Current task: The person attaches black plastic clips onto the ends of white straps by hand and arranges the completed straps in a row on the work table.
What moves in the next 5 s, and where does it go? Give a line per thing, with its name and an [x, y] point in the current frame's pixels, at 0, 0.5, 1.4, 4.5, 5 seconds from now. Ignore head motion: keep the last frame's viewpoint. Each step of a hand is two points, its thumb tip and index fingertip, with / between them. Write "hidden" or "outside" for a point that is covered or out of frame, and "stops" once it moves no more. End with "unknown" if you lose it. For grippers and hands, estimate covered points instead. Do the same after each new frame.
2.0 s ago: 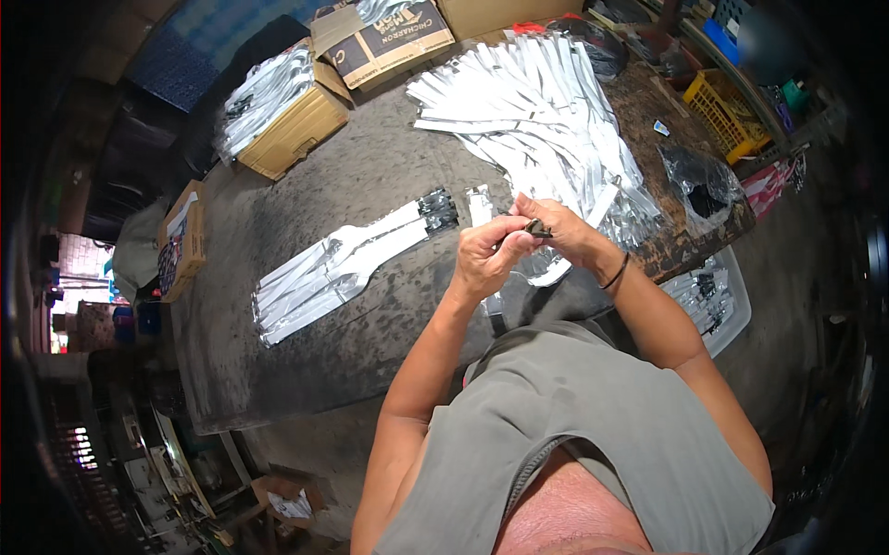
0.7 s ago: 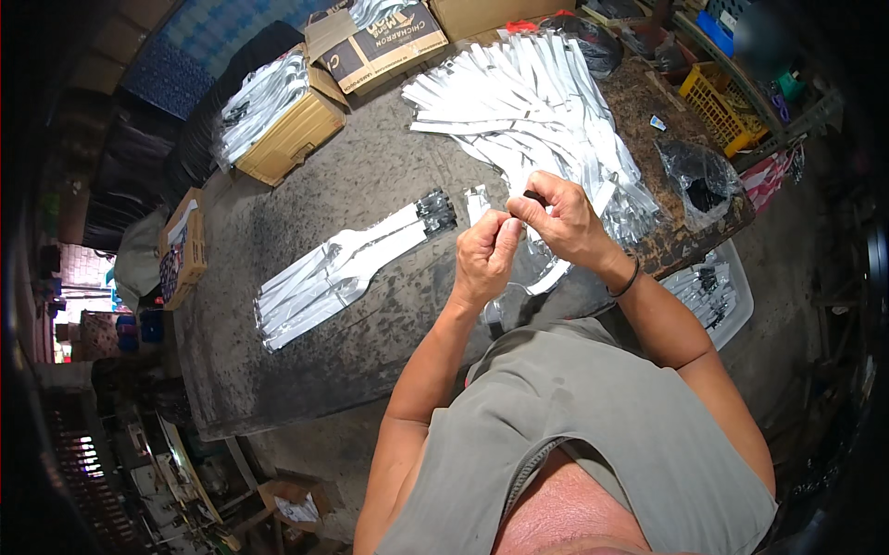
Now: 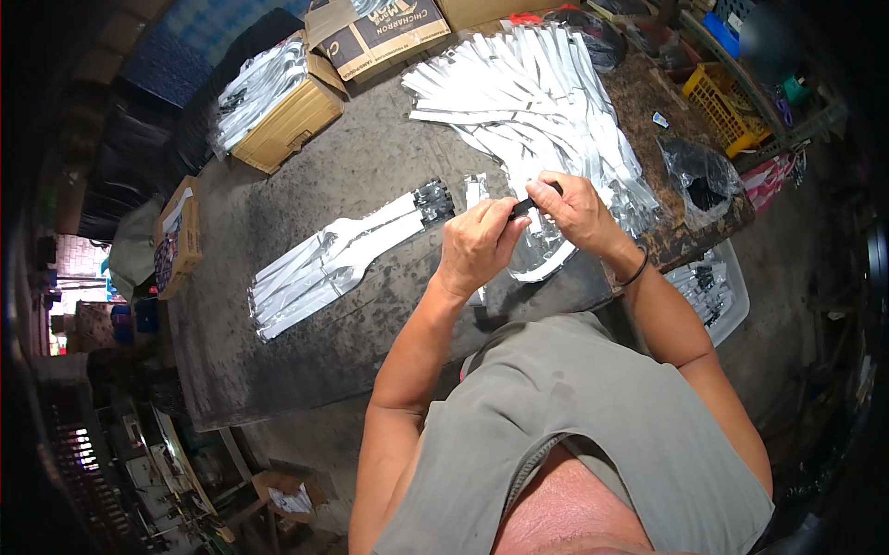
white strap in clear plastic sleeve: [538, 266] [533, 266] [536, 264] [628, 201] [629, 162]
left hand: [524, 218]/[513, 203] [517, 216]/[510, 200] [530, 216]/[514, 183] [540, 347]/[624, 305] [562, 328]/[590, 304]

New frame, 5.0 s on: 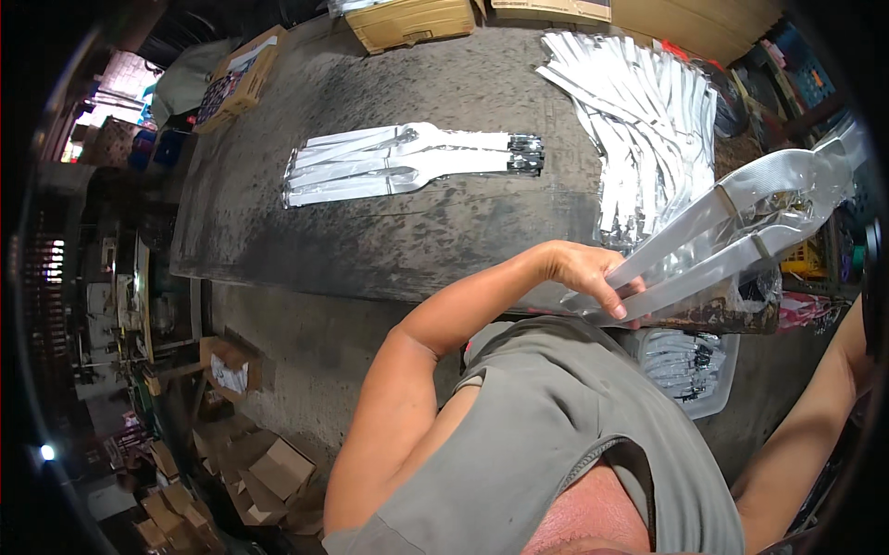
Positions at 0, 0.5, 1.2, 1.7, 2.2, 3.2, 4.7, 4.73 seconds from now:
white strap in clear plastic sleeve: [743, 222] [614, 177] [413, 156] [418, 157] [418, 157] hidden hidden hidden
black plastic clip: hidden [794, 104] [527, 148] [531, 155] [531, 155] hidden hidden hidden
white strap in clear plastic sleeve: hidden hidden hidden hidden hidden [667, 203] [625, 195] [623, 199]
left hand: [618, 324]/[645, 317] [477, 265]/[479, 260] [331, 173]/[330, 148] [445, 188]/[437, 168] [501, 271]/[496, 270] [657, 217]/[662, 214] [620, 171]/[623, 166] [612, 171]/[614, 166]

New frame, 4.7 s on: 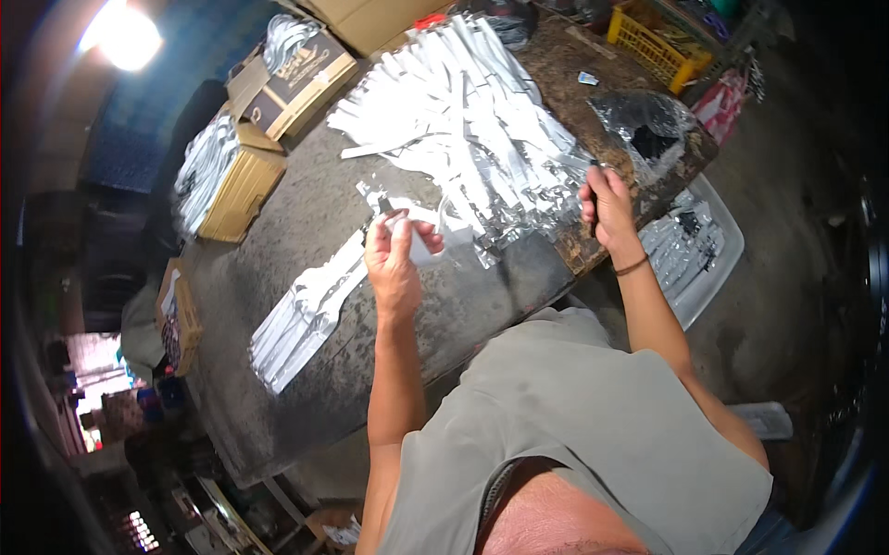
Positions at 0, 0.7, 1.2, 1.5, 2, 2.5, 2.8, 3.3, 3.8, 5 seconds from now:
white strap in clear plastic sleeve: [433, 229] [437, 242] [421, 227] [421, 223] [422, 206] [438, 218] [425, 225] [431, 231] [447, 222] [452, 240]
black plastic clip: [594, 175] [516, 204] [455, 230] [456, 227] [452, 214] [428, 162] [419, 165] [436, 145] [439, 184] [449, 189]
left hand: [401, 223]/[406, 212] [409, 233]/[406, 218] [408, 211]/[396, 202] [389, 195]/[394, 183] [425, 209]/[435, 209] [448, 227]/[454, 222] [421, 203]/[397, 178] [423, 194]/[432, 185] [442, 196]/[435, 178] [451, 232]/[459, 227]
right hand: [591, 169]/[592, 182] [622, 133]/[616, 138] [441, 251]/[446, 245] [441, 239]/[444, 242] [438, 227]/[439, 230] [418, 182]/[430, 185] [408, 188]/[418, 188] [446, 160]/[437, 150] [456, 190]/[455, 184] [438, 194]/[452, 206]

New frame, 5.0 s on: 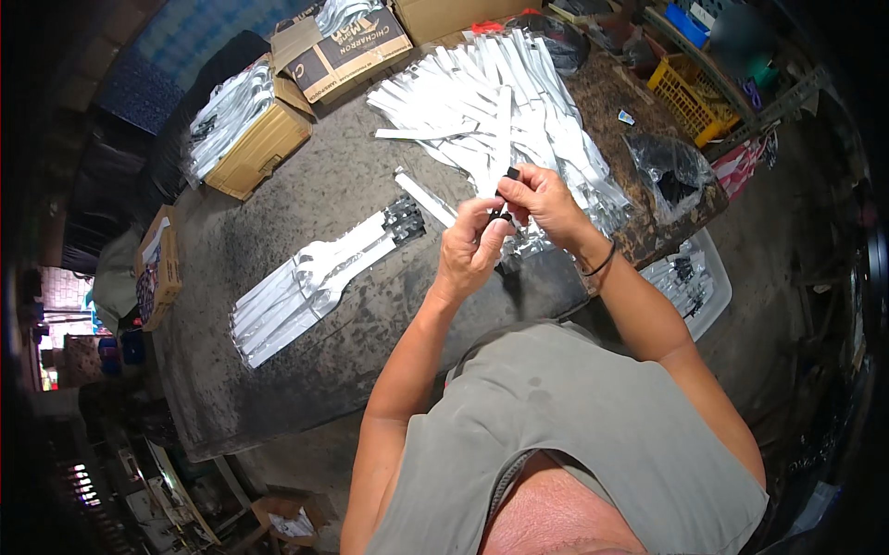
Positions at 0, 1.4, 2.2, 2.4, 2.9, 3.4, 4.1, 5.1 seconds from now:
white strap in clear plastic sleeve: [500, 233] [498, 242] [500, 238] [498, 237] [504, 237] [487, 236] [493, 221] [658, 335]
black plastic clip: [508, 183] [512, 199] [509, 203] [509, 204] [516, 199] [520, 198] [524, 158] hidden
left hand: [503, 225]/[508, 222] [512, 222]/[498, 198] [507, 214]/[494, 204] [511, 219]/[494, 202] [509, 215]/[498, 195] [498, 237]/[490, 194] [521, 192]/[515, 174] [552, 432]/[637, 385]
right hand: [498, 185]/[506, 200] [514, 182]/[519, 203] [510, 199]/[516, 215] [519, 189]/[516, 209] [528, 179]/[522, 198] [530, 181]/[533, 190] [519, 163]/[527, 155] unknown

